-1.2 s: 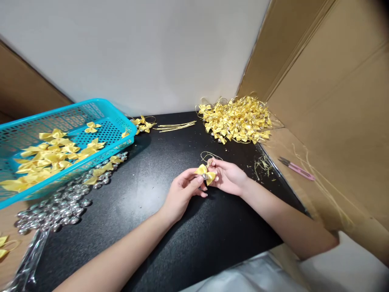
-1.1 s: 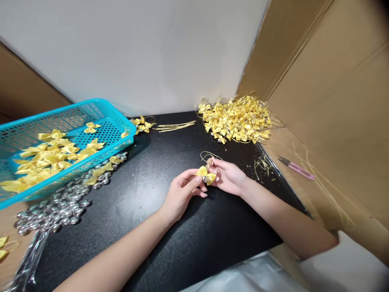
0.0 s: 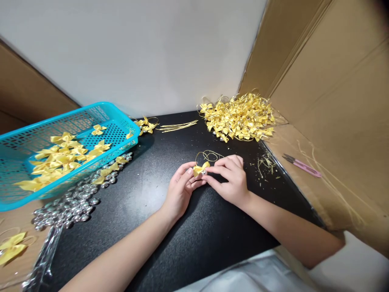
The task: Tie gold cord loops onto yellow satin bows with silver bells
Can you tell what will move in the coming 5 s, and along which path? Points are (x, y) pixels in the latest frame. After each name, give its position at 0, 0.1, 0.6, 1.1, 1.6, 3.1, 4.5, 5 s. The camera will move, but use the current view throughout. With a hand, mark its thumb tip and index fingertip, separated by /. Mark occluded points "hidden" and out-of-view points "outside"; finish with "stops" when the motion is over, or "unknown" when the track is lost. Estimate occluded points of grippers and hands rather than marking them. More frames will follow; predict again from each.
yellow satin bow with silver bell: (202, 169) (202, 169) (204, 174) (203, 178) (204, 180) (242, 130) hidden hidden
left hand: (195, 169)/(196, 165) (197, 170)/(196, 166) (199, 175)/(203, 170) (201, 176)/(200, 183) (199, 181)/(197, 189) (197, 174)/(197, 171) (202, 177)/(203, 179) (204, 175)/(203, 165)
right hand: (203, 174)/(205, 173) (203, 176)/(206, 173) (205, 169)/(206, 175) (205, 177)/(207, 183) (208, 177)/(213, 186) (240, 126)/(241, 127) (209, 159)/(209, 158) (207, 158)/(212, 162)

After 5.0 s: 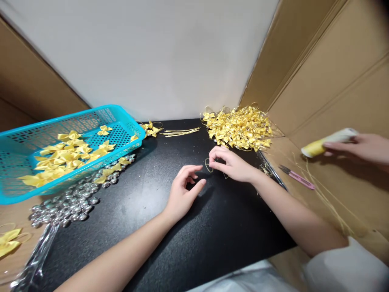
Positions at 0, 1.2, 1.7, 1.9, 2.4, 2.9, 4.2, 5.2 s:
gold cord loop: (210, 166) (208, 173) (203, 176) (206, 176) (205, 174) (205, 176) (208, 172) (206, 176)
left hand: (205, 180)/(204, 170) (206, 174)/(205, 179) (202, 170)/(203, 170) (205, 174)/(206, 173) (204, 176)/(202, 180) stops
right hand: (209, 164)/(213, 169) (206, 172)/(209, 175) (206, 175)/(205, 180) (207, 174)/(207, 179) (202, 178)/(204, 174) (202, 176)/(206, 179) (206, 173)/(201, 166) (205, 178)/(202, 175)

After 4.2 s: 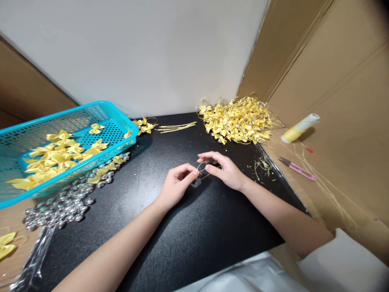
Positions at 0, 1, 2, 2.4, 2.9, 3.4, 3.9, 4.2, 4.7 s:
right hand: (203, 169)/(198, 161) (202, 174)/(199, 172) (206, 165)/(209, 171) (203, 169)/(205, 172) (201, 175)/(202, 171) (200, 173)/(203, 172) stops

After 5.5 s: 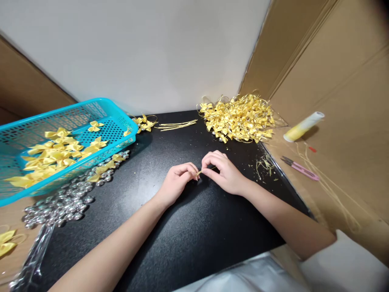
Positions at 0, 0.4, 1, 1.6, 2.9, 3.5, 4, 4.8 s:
gold cord loop: (199, 173) (199, 174) (199, 173) (197, 173) (203, 172) (207, 168) (202, 171) (200, 171)
left hand: (195, 175)/(195, 184) (196, 176)/(194, 185) (196, 175)/(196, 183) (195, 172)/(196, 180) (197, 166)/(202, 174) (197, 168)/(197, 180) (197, 160)/(200, 170) (206, 174)/(203, 179)
right hand: (201, 169)/(205, 173) (201, 169)/(204, 173) (200, 169)/(201, 174) (200, 172)/(198, 173) (205, 168)/(207, 173) (214, 157)/(214, 161) (206, 165)/(207, 170) (200, 172)/(203, 172)

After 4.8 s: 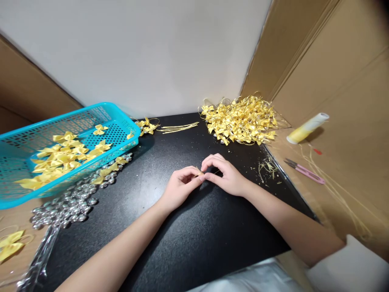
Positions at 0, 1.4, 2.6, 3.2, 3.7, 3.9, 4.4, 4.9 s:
left hand: (207, 177)/(205, 182) (196, 172)/(198, 180) (196, 176)/(195, 186) (194, 178)/(196, 186) (196, 182)/(193, 191) (195, 177)/(193, 185) (197, 177)/(196, 186) (194, 177)/(192, 185)

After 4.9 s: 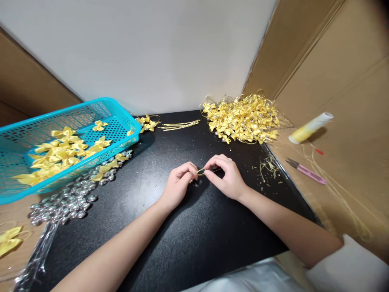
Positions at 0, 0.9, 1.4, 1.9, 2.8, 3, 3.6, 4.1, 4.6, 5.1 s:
gold cord loop: (201, 171) (201, 173) (198, 168) (195, 169) (195, 171) (196, 171) (197, 174) (196, 178) (197, 176) (200, 173)
right hand: (206, 170)/(207, 173) (205, 169)/(206, 175) (204, 174)/(198, 173) (202, 176)/(192, 168) (203, 177)/(192, 169) (204, 174)/(193, 173) (198, 175)/(199, 178) (195, 177)/(199, 180) (198, 177)/(200, 179) (206, 169)/(209, 172)

